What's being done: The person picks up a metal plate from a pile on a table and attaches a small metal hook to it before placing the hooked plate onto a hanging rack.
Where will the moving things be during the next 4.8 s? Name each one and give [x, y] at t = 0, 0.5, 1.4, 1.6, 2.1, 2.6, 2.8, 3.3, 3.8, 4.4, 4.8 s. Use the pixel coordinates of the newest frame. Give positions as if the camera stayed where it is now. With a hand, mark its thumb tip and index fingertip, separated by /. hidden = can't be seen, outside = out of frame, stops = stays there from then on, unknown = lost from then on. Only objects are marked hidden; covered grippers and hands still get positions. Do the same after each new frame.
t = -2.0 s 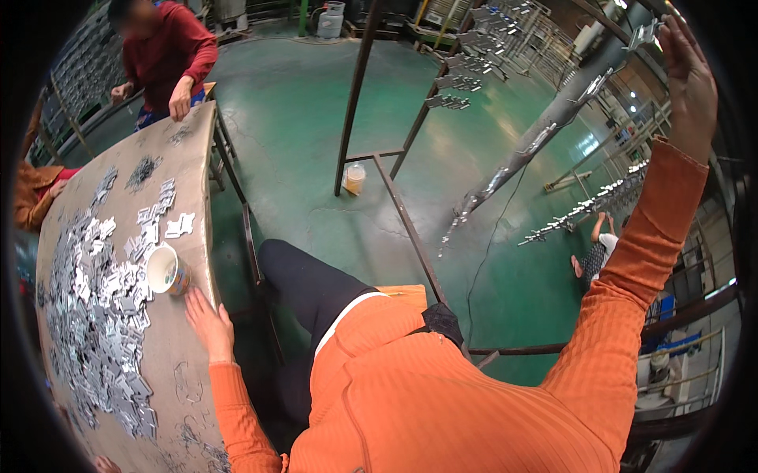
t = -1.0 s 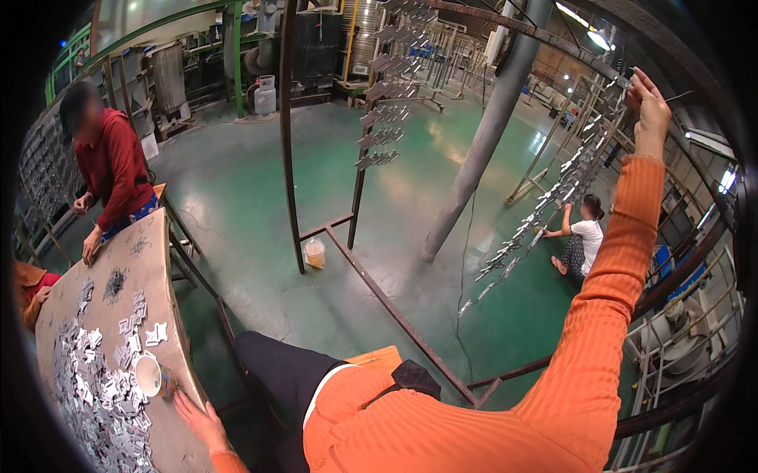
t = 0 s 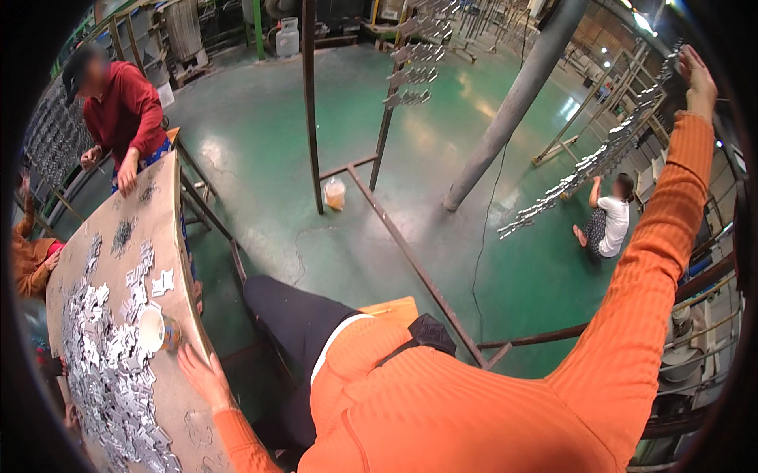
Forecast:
slotted metal plate: hidden hidden [167, 444] [167, 444] [170, 442] [192, 423] [196, 421] [191, 407] [184, 400] [215, 430] [225, 447]
slotted metal plate: hidden hidden hidden hidden hidden hidden hidden [150, 450] [160, 443] outside outside
small wire hook: hidden hidden hidden [211, 445] [203, 418] [180, 413] [180, 412] [173, 400] [170, 390] [201, 425] [210, 443]
left hand: [209, 359]/[185, 347] [222, 359]/[197, 354] outside/[253, 468] outside/[249, 467] [170, 436]/[167, 442] [194, 423]/[191, 426] [198, 420]/[193, 423] [196, 406]/[189, 409] [170, 436]/[162, 443] outside/[207, 469] [207, 464]/outside

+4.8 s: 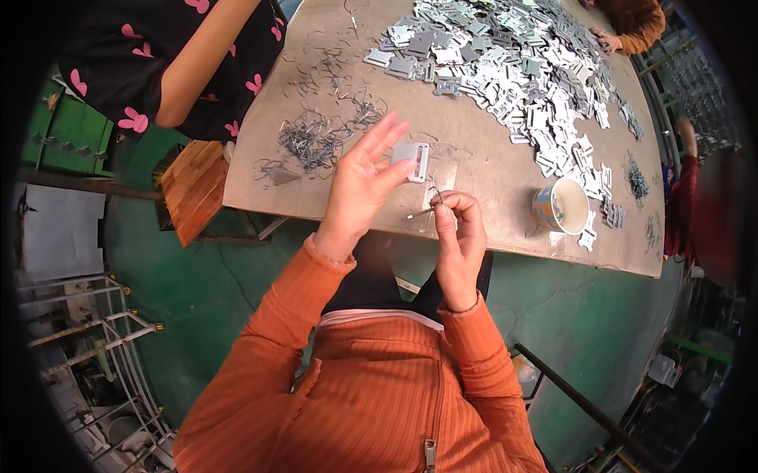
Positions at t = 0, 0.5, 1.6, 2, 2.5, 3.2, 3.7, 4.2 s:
slotted metal plate: [419, 213] [406, 191] [436, 196] [461, 196] [497, 197] hidden hidden hidden
slotted metal plate: [410, 161] [398, 150] [431, 157] [449, 158] [534, 179] [471, 259] hidden hidden
slotted metal plate: hidden hidden hidden hidden [439, 85] [464, 223] [449, 262] [448, 281]
small wire hook: [435, 196] [421, 178] hidden hidden hidden hidden hidden hidden
small wire hook: hidden hidden [459, 147] [472, 137] [539, 192] [477, 256] hidden hidden
left hand: [411, 164]/[395, 114] [399, 154]/[364, 90] [438, 166]/[436, 152] [458, 170]/[457, 159] [451, 93]/[448, 79] [464, 224]/[467, 198] [449, 267]/[464, 254] [441, 287]/[453, 277]
right hand: [439, 207]/[440, 207] [433, 183]/[438, 178] [470, 149]/[477, 120] [483, 141]/[498, 120] [529, 210]/[558, 213] [470, 270]/[490, 270] [485, 255]/[492, 248] [386, 143]/[388, 139]

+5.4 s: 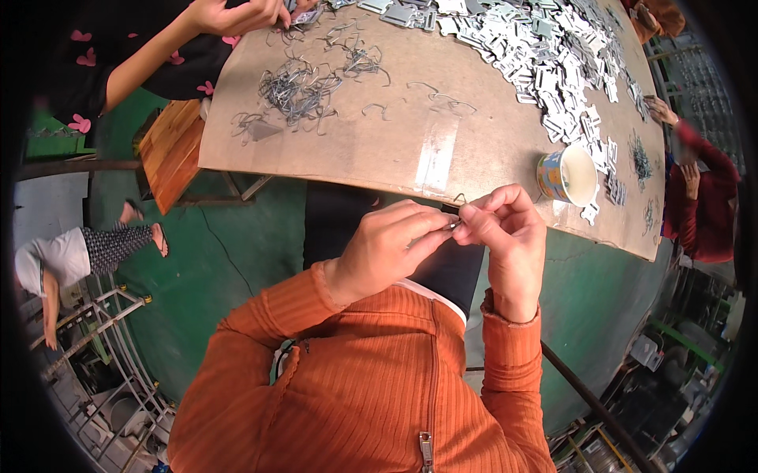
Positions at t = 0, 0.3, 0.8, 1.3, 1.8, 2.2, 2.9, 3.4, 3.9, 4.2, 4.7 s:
slotted metal plate: [441, 227] [458, 228] [456, 224] [460, 228] hidden hidden hidden hidden hidden hidden hidden
slotted metal plate: hidden [377, 1] [398, 14] [472, 191] [446, 205] [401, 207] [392, 203] [397, 214] [412, 221] [430, 225] [442, 228]
small wire hook: [459, 203] [482, 231] [469, 229] [475, 227] hidden hidden hidden hidden hidden hidden hidden
small wire hook: hidden hidden hidden hidden hidden hidden hidden hidden [406, 56] [452, 122] [464, 221]
left hand: [439, 232]/[444, 219] [418, 92]/[421, 82] [397, 33]/[394, 20] [460, 182]/[456, 178] [444, 223]/[450, 210] [432, 238]/[432, 228] [427, 238]/[429, 228] [427, 241]/[429, 230] [429, 237]/[430, 227] [431, 233]/[436, 223] [441, 235]/[444, 224]
right hand: [464, 211]/[483, 207] [480, 241]/[501, 250] [466, 238]/[484, 245] [469, 241]/[488, 253] [487, 192]/[495, 188] [381, 78]/[367, 70] [367, 47]/[359, 39] [357, 47]/[358, 46] [411, 63]/[414, 58] [458, 119]/[456, 120] [468, 228]/[481, 217]

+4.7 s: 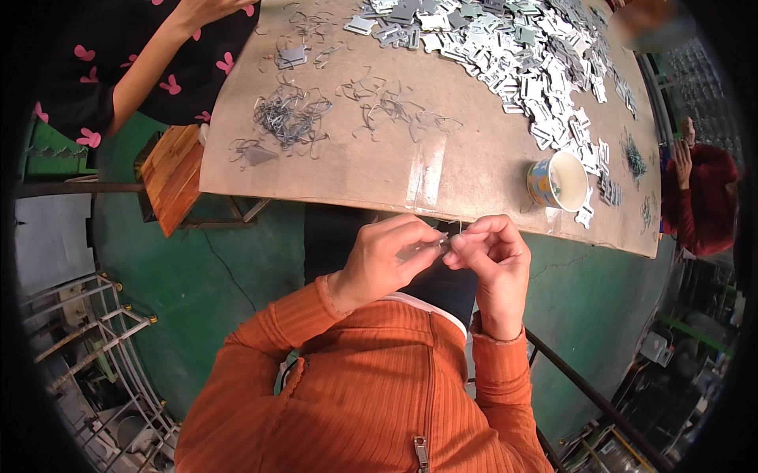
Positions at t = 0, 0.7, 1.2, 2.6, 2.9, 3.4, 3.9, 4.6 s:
slotted metal plate: [429, 242] [460, 249] [462, 246] [448, 242] [456, 238] hidden hidden hidden
slotted metal plate: hidden hidden [460, 52] [439, 208] [446, 218] [444, 245] [446, 243] [460, 249]
small wire hook: [454, 234] [474, 259] [465, 256] [455, 246] [452, 246] hidden hidden hidden
small wire hook: hidden hidden hidden hidden hidden [447, 119] [474, 201] [472, 250]
left hand: [433, 248]/[435, 238] [470, 84]/[462, 77] [464, 60]/[458, 56] [446, 216]/[440, 198] [450, 230]/[443, 212] [441, 251]/[443, 239] [440, 248]/[447, 233] [450, 249]/[458, 238]
right hand: [458, 240]/[470, 228] [470, 266]/[486, 276] [462, 261]/[478, 270] [450, 255]/[465, 264] [448, 250]/[460, 256] [457, 119]/[460, 113] [475, 210]/[492, 203] [483, 250]/[500, 256]

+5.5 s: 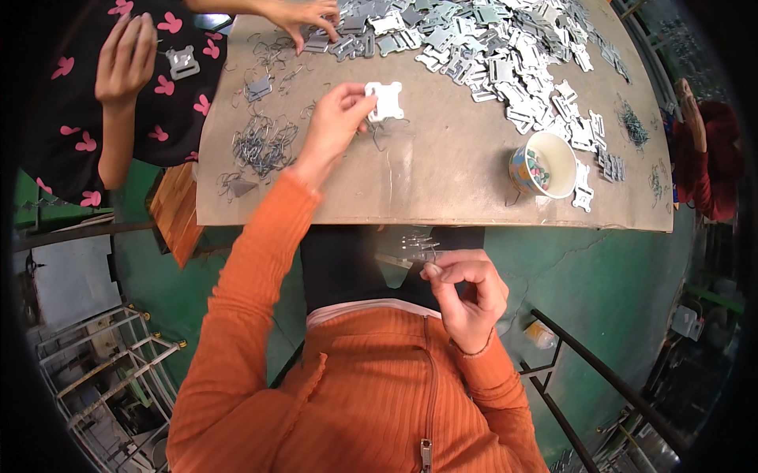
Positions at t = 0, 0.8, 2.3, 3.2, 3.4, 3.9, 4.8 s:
slotted metal plate: [419, 257] [392, 262] hidden hidden hidden hidden hidden
slotted metal plate: [384, 101] [396, 223] [408, 267] [404, 257] [407, 259] [418, 258] [413, 258]
small wire hook: [431, 258] [404, 259] hidden hidden hidden hidden hidden
small wire hook: hidden hidden [322, 113] [417, 249] [419, 249] [433, 265] [424, 262]
left hand: [373, 98]/[374, 92] [391, 235]/[383, 217] [409, 274]/[397, 262] [406, 262]/[405, 252] [412, 265]/[410, 254] [406, 153]/[410, 145] [420, 146]/[416, 127]
right hand: [429, 269]/[446, 275] [401, 271]/[418, 279] [328, 115]/[333, 109] [423, 254]/[446, 238] [425, 252]/[444, 237] [429, 272]/[453, 273] [422, 268]/[437, 271]

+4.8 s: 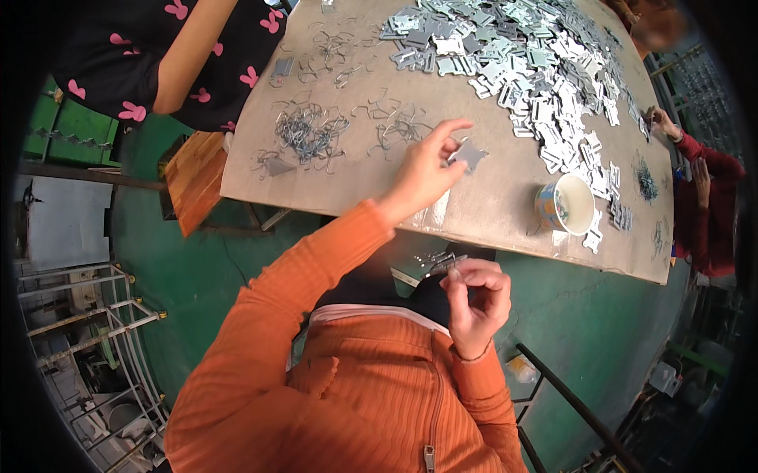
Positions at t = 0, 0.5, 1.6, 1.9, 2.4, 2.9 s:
slotted metal plate: [468, 155] [444, 223] [444, 237] [437, 262] [426, 262] [424, 263]
small wire hook: [455, 270] [449, 264] [442, 261] hidden hidden hidden
small wire hook: hidden hidden hidden hidden [385, 101] [437, 118]
left hand: [463, 164]/[464, 146] [440, 219]/[432, 203] [439, 239]/[433, 207] [434, 266]/[434, 256] [423, 269]/[426, 255] [427, 264]/[428, 255]
right hand: [451, 275]/[466, 280] [443, 274]/[460, 280] [440, 268]/[454, 272] [453, 160]/[455, 159] [388, 103]/[392, 98] [440, 121]/[440, 122]

